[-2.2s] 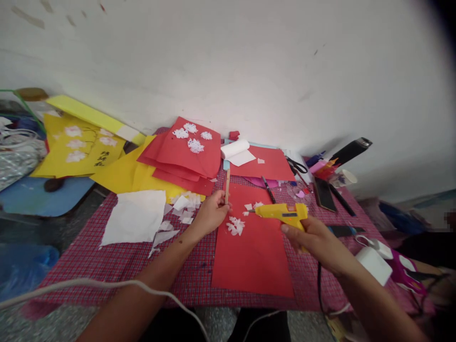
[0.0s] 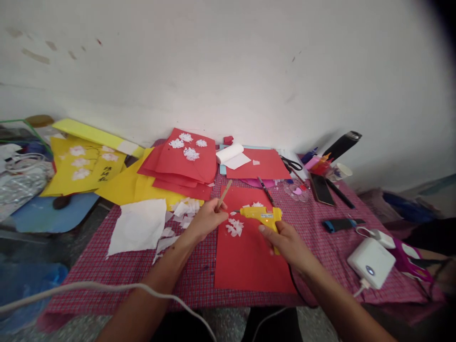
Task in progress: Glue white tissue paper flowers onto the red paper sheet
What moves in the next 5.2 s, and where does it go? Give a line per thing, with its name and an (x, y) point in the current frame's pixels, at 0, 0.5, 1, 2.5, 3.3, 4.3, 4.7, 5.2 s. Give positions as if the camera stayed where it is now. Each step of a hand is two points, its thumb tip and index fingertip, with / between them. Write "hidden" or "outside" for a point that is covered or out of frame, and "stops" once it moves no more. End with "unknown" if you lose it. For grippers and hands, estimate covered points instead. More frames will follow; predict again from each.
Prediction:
yellow hot glue gun: (264, 215) (266, 215) (284, 228) (291, 233) (291, 235) (266, 232) (261, 231) (253, 228)
thin wooden craft stick tool: (224, 196) (230, 201) (239, 217) (237, 214) (225, 195) (231, 202) (223, 197) (225, 198)
left hand: (227, 216)/(226, 210) (230, 216)/(226, 220) (228, 221)/(222, 227) (228, 221)/(223, 223) (233, 205)/(235, 206) (235, 215)/(237, 217) (231, 210)/(233, 210) (230, 210)/(232, 213)
right hand: (259, 226)/(268, 239) (262, 225)/(270, 239) (277, 235)/(283, 256) (283, 239)/(286, 261) (285, 244)/(284, 259) (263, 245)/(260, 247) (259, 243)/(258, 247) (252, 239)/(256, 245)

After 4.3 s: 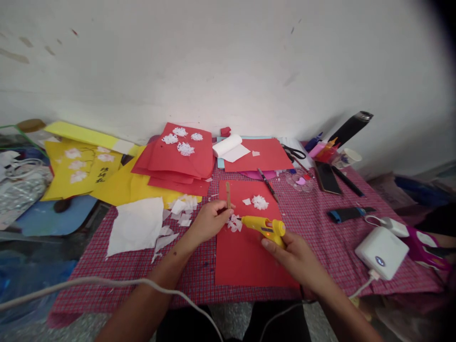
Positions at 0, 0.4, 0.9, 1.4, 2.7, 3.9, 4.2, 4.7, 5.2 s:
yellow hot glue gun: (266, 227) (261, 226) (252, 223) (253, 223) (259, 225) (277, 229) (276, 230) (274, 228) (270, 234)
thin wooden craft stick tool: (229, 198) (220, 192) (222, 193) (221, 192) (221, 194) (231, 206) (228, 204) stops
left hand: (233, 210)/(236, 212) (228, 205)/(231, 206) (227, 206)/(230, 208) (226, 206)/(229, 209) (228, 208)/(231, 209) (234, 215)/(234, 223) (233, 212)/(235, 217) (232, 209)/(233, 213) (236, 213)/(237, 218)
right hand: (263, 241)/(261, 242) (258, 238)/(258, 242) (252, 235)/(256, 240) (254, 234)/(260, 241) (257, 237)/(260, 244) (273, 241)/(277, 256) (273, 242)/(276, 256) (269, 237)/(266, 246) (267, 246)/(264, 247)

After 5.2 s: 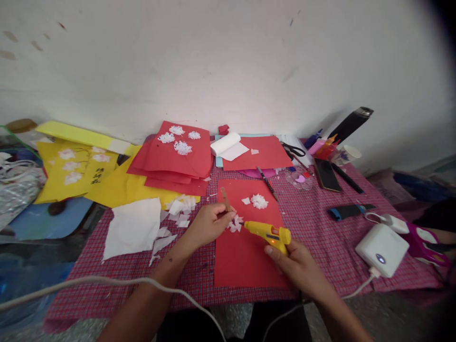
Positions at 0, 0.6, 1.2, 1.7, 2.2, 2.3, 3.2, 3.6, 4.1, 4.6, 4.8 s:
yellow hot glue gun: (270, 234) (270, 233) (284, 232) (286, 232) (287, 232) (288, 232) (266, 234) (266, 239) (257, 236) (261, 235) (274, 242)
thin wooden craft stick tool: (227, 201) (226, 199) (240, 183) (241, 185) (234, 183) (230, 184) (212, 201) (212, 201) (212, 200) (214, 202) (216, 203)
left hand: (235, 213)/(236, 218) (233, 210)/(235, 215) (246, 193)/(248, 193) (246, 194)/(247, 197) (244, 192)/(245, 194) (240, 196)/(241, 196) (224, 211)/(226, 211) (225, 212)/(226, 211) (224, 211)/(226, 211) (225, 212)/(227, 212) (227, 214)/(229, 215)
right hand: (267, 246)/(264, 247) (267, 246)/(266, 248) (278, 244)/(274, 250) (280, 244)/(275, 251) (282, 243)/(276, 251) (283, 243)/(275, 249) (263, 248)/(262, 249) (262, 251)/(259, 249) (255, 247)/(252, 244) (259, 249)/(256, 245) (269, 255)/(266, 253)

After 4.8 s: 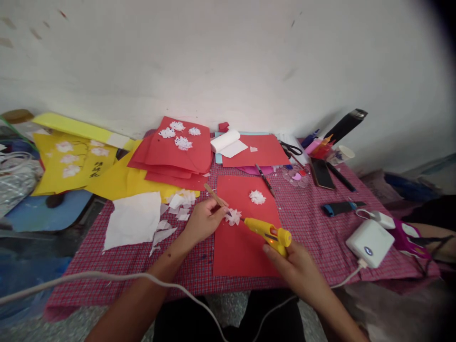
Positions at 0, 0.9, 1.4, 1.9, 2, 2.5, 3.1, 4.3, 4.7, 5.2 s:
yellow hot glue gun: (270, 234) (290, 233) (290, 234) (290, 233) (290, 233) (290, 233) (291, 233) (285, 183) (286, 187) (286, 187)
thin wooden craft stick tool: (215, 197) (224, 217) hidden hidden hidden hidden hidden hidden hidden (224, 217)
left hand: (226, 208)/(228, 209) (232, 217)/(235, 218) (232, 222)/(237, 224) (232, 222)/(236, 223) (232, 221)/(236, 223) (231, 217)/(235, 219) (231, 219)/(234, 220) (230, 217)/(234, 218) stops
right hand: (266, 246)/(263, 244) (280, 244)/(275, 252) (281, 244)/(274, 250) (281, 245)/(275, 251) (281, 245)/(275, 251) (281, 244)/(274, 250) (282, 243)/(274, 247) (282, 193)/(285, 196) (282, 198)/(283, 203) (237, 218)/(235, 206)

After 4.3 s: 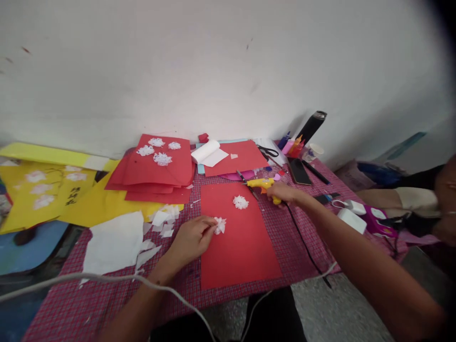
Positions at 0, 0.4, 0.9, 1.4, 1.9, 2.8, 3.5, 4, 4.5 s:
thin wooden craft stick tool: hidden hidden (208, 228) (212, 222) (231, 222) (242, 222) (265, 222) (275, 220) (264, 227)
left hand: (214, 226)/(218, 227) (213, 225)/(217, 225) (214, 226)/(220, 224) (209, 224)/(216, 221) (215, 227)/(220, 225) (217, 226)/(218, 227) (218, 267)/(233, 263) unknown
right hand: (264, 195)/(268, 197) (262, 200)/(264, 205) (219, 227)/(216, 215) (217, 223)/(217, 227) (228, 223)/(224, 225) (233, 224)/(230, 225) (257, 219)/(255, 223) (257, 221)/(258, 224) (257, 222)/(257, 226)

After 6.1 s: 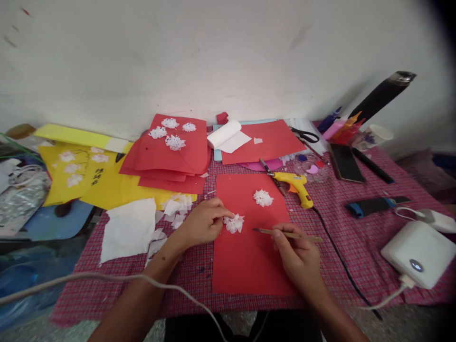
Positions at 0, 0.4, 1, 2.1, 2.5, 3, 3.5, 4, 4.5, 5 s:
thin wooden craft stick tool: (288, 235) (290, 234) (255, 206) (256, 210) (250, 212) (270, 202) (270, 200) (264, 203) (266, 202) (264, 207)
left hand: (220, 218)/(235, 219) (220, 217)/(236, 216) (220, 217)/(233, 208) (220, 218)/(233, 208) (220, 218)/(233, 209) (217, 214)/(227, 212) (217, 212)/(226, 209) (220, 229)/(222, 208) (214, 214)/(224, 207) (217, 208)/(209, 217)
right hand: (275, 231)/(272, 232) (279, 231)/(275, 232) (245, 209)/(241, 211) (245, 212)/(241, 217) (240, 214)/(237, 218) (261, 202)/(257, 204) (259, 201)/(257, 203) (256, 203)/(255, 210) (258, 203)/(256, 205) (255, 207)/(253, 212)

